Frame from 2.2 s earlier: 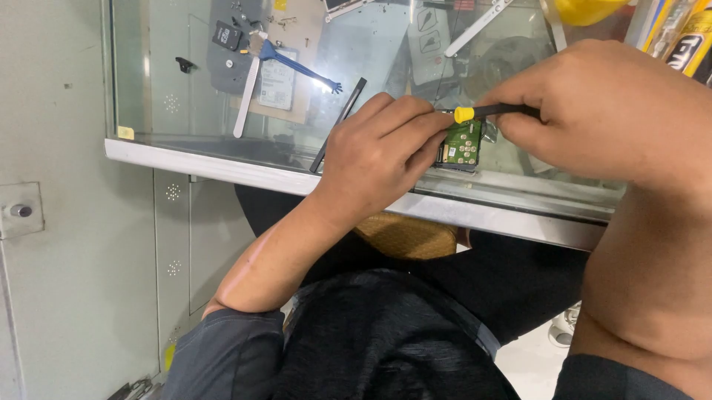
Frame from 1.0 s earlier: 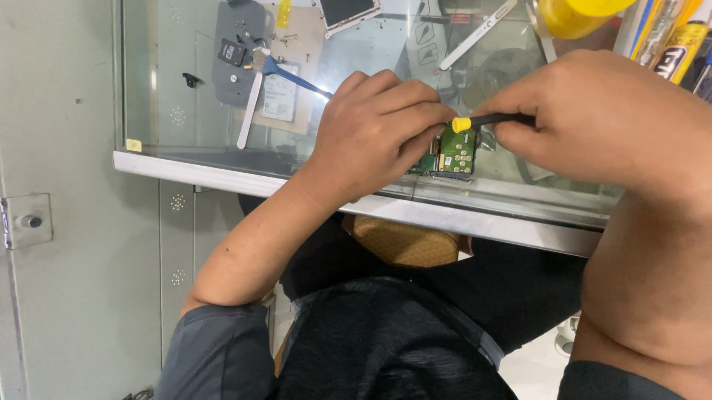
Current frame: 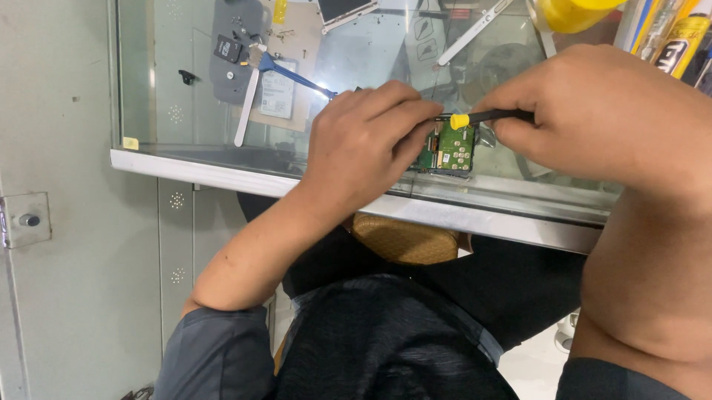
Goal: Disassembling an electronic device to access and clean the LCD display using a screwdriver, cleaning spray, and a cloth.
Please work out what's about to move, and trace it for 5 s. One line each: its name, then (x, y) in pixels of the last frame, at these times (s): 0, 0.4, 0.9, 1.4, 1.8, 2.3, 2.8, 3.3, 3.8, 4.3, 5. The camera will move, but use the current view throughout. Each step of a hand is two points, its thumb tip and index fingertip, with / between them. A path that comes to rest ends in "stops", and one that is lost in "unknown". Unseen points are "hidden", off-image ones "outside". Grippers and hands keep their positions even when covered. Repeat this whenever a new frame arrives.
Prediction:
black screwdriver with yellow cap: (495, 116) (490, 112) (485, 118) (484, 120) (484, 120) (484, 117) (483, 120) (488, 112) (447, 130) (473, 102) (470, 107)
black curved tweezers: hidden (426, 173) (429, 166) (430, 161) (429, 170) (416, 152) (402, 133) (387, 113) (255, 109) (235, 123) (231, 122)
opened camera body with green circuit board: (434, 146) (434, 146) (433, 144) (437, 146) (436, 146) (439, 145) (437, 145) (431, 149) (411, 148) (412, 132) (411, 122)
left hand: (433, 118)/(435, 109) (441, 167)/(441, 155) (444, 150)/(446, 141) (441, 151)/(442, 138) (443, 148)/(442, 145) (438, 145)/(442, 143) (442, 146)/(444, 145) (388, 121)/(390, 112) (253, 119)/(254, 105) (233, 133)/(235, 122) (234, 123)/(234, 112)
right hand: (499, 125)/(485, 120) (498, 121)/(490, 122) (497, 128)/(507, 139) (495, 129)/(519, 144) (496, 128)/(509, 141) (493, 129)/(489, 130) (498, 129)/(493, 135) (496, 121)/(472, 106) (429, 186)/(447, 109) (442, 175)/(469, 77) (447, 178)/(461, 89)

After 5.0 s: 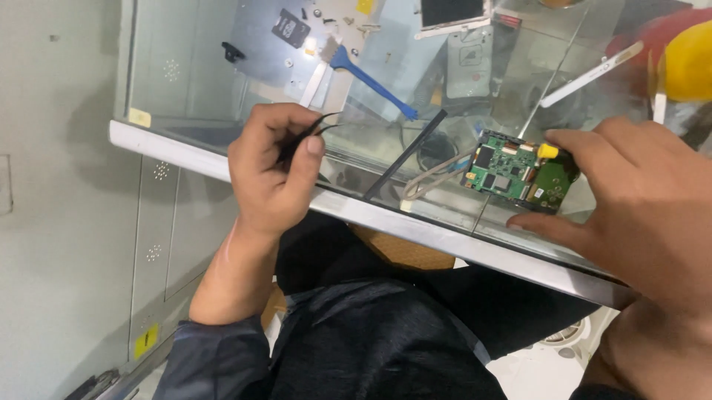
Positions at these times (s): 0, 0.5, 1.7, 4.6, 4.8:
black screwdriver with yellow cap: (563, 157) (545, 164) (579, 153) (597, 129) (596, 130)
black curved tweezers: (306, 133) (303, 119) (309, 118) (261, 21) (257, 20)
opened camera body with green circuit board: (520, 173) (513, 179) (541, 170) (486, 168) (486, 168)
left hand: (314, 137)/(309, 120) (307, 127)/(301, 111) (310, 124)/(308, 109) (266, 18)/(265, 16) (264, 20)/(262, 17)
right hand: (516, 222)/(557, 136) (503, 218)/(561, 152) (528, 217)/(568, 137) (567, 163)/(575, 100) (562, 164)/(573, 101)

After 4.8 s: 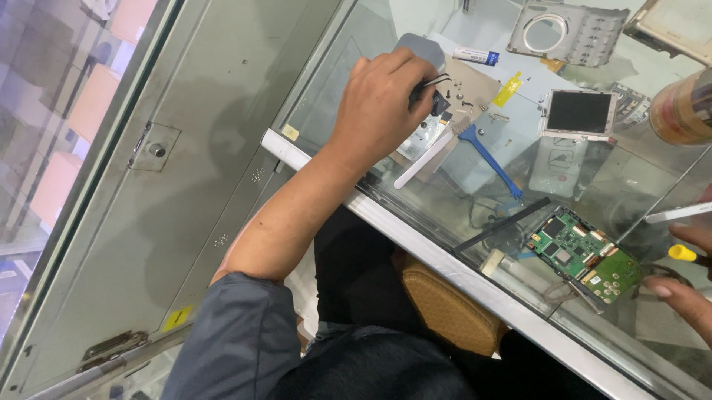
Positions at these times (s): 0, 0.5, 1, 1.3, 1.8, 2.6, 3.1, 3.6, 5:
black screwdriver with yellow cap: (696, 258) (696, 257) (696, 258) (699, 259) (684, 260) (650, 263) (654, 272) (658, 272) (668, 271)
black curved tweezers: (423, 87) (425, 90) (423, 89) (422, 88) (437, 92) hidden hidden hidden (579, 274)
left hand: (427, 88)/(428, 86) (431, 93)/(433, 87) (428, 90)/(429, 87) (425, 87)/(429, 87) (448, 94)/(452, 87) (595, 261)/(598, 257) (618, 253)/(620, 255) (644, 226)/(626, 262) (589, 281)/(594, 267)
right hand: (653, 280)/(674, 223) (648, 280)/(671, 227) (652, 282)/(675, 224) (658, 276)/(675, 224) (631, 213)/(632, 174) (655, 277)/(640, 252) (662, 284)/(643, 264) (665, 279)/(658, 276) (664, 281)/(641, 252)

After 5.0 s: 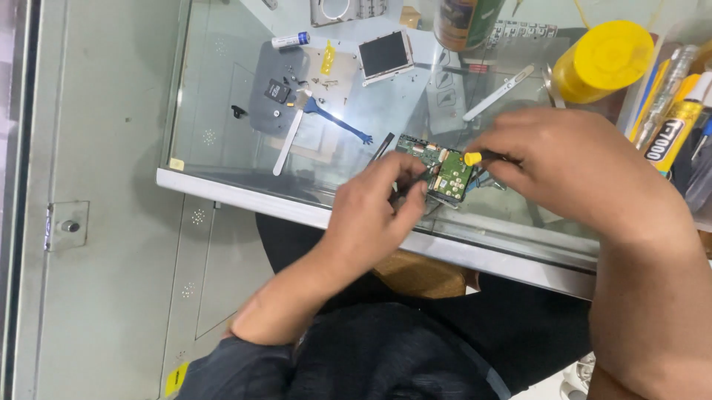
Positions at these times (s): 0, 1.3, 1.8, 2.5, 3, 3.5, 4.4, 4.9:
black screwdriver with yellow cap: (489, 157) (479, 192) (483, 191) (482, 176) (499, 167) (478, 205) (479, 221) (467, 192)
black curved tweezers: (411, 187) (428, 179) hidden hidden (336, 136) (316, 156) (320, 148) (379, 173)
opened camera body with green circuit board: (433, 170) (428, 180) (429, 179) (431, 175) (432, 180) (430, 178) (433, 201) (422, 175)
left hand: (418, 189)/(420, 176) (435, 172)/(436, 168) (433, 171)/(436, 168) (441, 166)/(445, 167) (333, 141)/(334, 136) (327, 156)/(325, 146) (327, 147)/(334, 131) (404, 167)/(392, 146)
right hand: (488, 166)/(469, 150) (489, 200)/(474, 184) (497, 199)/(471, 181) (491, 183)/(475, 174) (500, 175)/(484, 157) (449, 234)/(468, 159) (466, 238)/(470, 176) (461, 209)/(464, 148)

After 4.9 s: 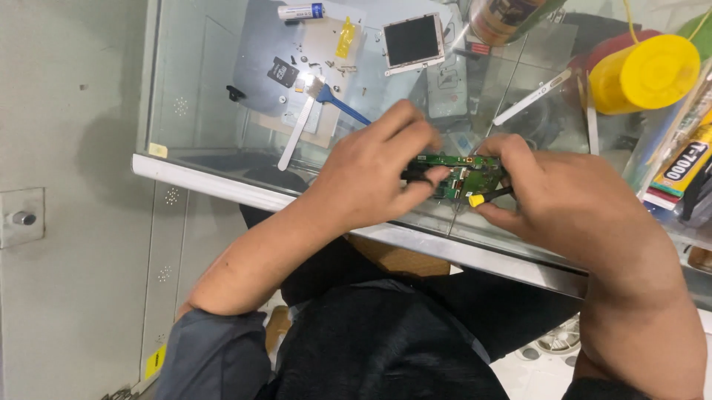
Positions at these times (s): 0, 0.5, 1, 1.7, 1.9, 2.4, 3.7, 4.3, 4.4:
black screwdriver with yellow cap: (494, 194) (509, 181) (523, 176) (521, 172) (526, 171) (510, 183) (504, 207) stops
black curved tweezers: (414, 177) (379, 170) (332, 199) (272, 236) (270, 201) (265, 100) hidden (293, 63) (306, 67)
opened camera body with green circuit board: (454, 178) (463, 159) (474, 150) (468, 148) (473, 146) (461, 161) (454, 182) stops
left hand: (441, 171)/(431, 148) (403, 149)/(415, 148) (397, 289)/(417, 266) (303, 227)/(315, 226) (281, 182)/(288, 180) (286, 85)/(294, 71) (304, 20)/(316, 38) (298, 50)/(309, 51) (308, 47)/(316, 55)
right hand: (485, 211)/(496, 150) (486, 196)/(506, 133) (496, 190)/(510, 123) (495, 190)/(510, 121) (495, 188)/(510, 118) (475, 210)/(499, 134) (479, 224)/(486, 152) stops

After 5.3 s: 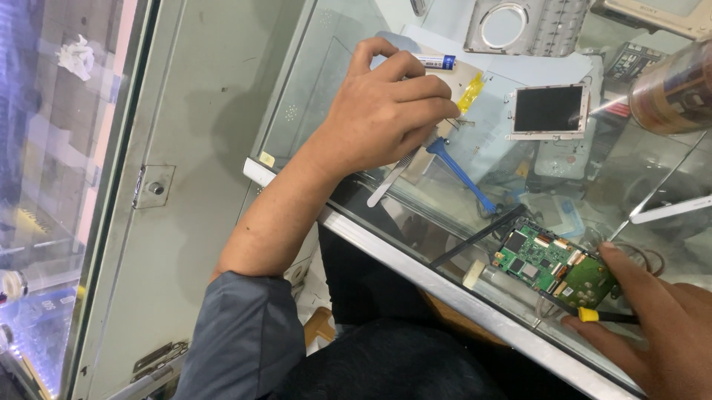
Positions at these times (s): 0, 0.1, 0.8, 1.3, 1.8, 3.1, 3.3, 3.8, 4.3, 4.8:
black screwdriver with yellow cap: (612, 317) (613, 317) (613, 312) (646, 303) outside outside (711, 255) outside (635, 269) (639, 267)
black curved tweezers: hidden hidden hidden hidden hidden hidden hidden (544, 259) (533, 270) (559, 271)
opened camera body with green circuit board: (555, 266) (556, 266) (554, 260) (562, 274) (565, 276) (575, 280) (571, 276) (571, 280) (552, 267) (557, 268)
left hand: (443, 98)/(453, 108) (442, 98)/(454, 108) (445, 101)/(456, 116) (528, 260)/(547, 267) (527, 283)/(546, 291) (585, 271)/(593, 275) (586, 271)/(595, 276) (549, 259)/(560, 253) (550, 264)/(571, 259) (552, 257)/(573, 264)
right hand: (575, 325)/(606, 245) (574, 325)/(606, 244) (576, 331)/(604, 238) (651, 320)/(634, 266) outside (707, 264)/outside (705, 260)/(646, 249) (697, 265)/outside (638, 285)/(625, 244) (636, 281)/(628, 253)

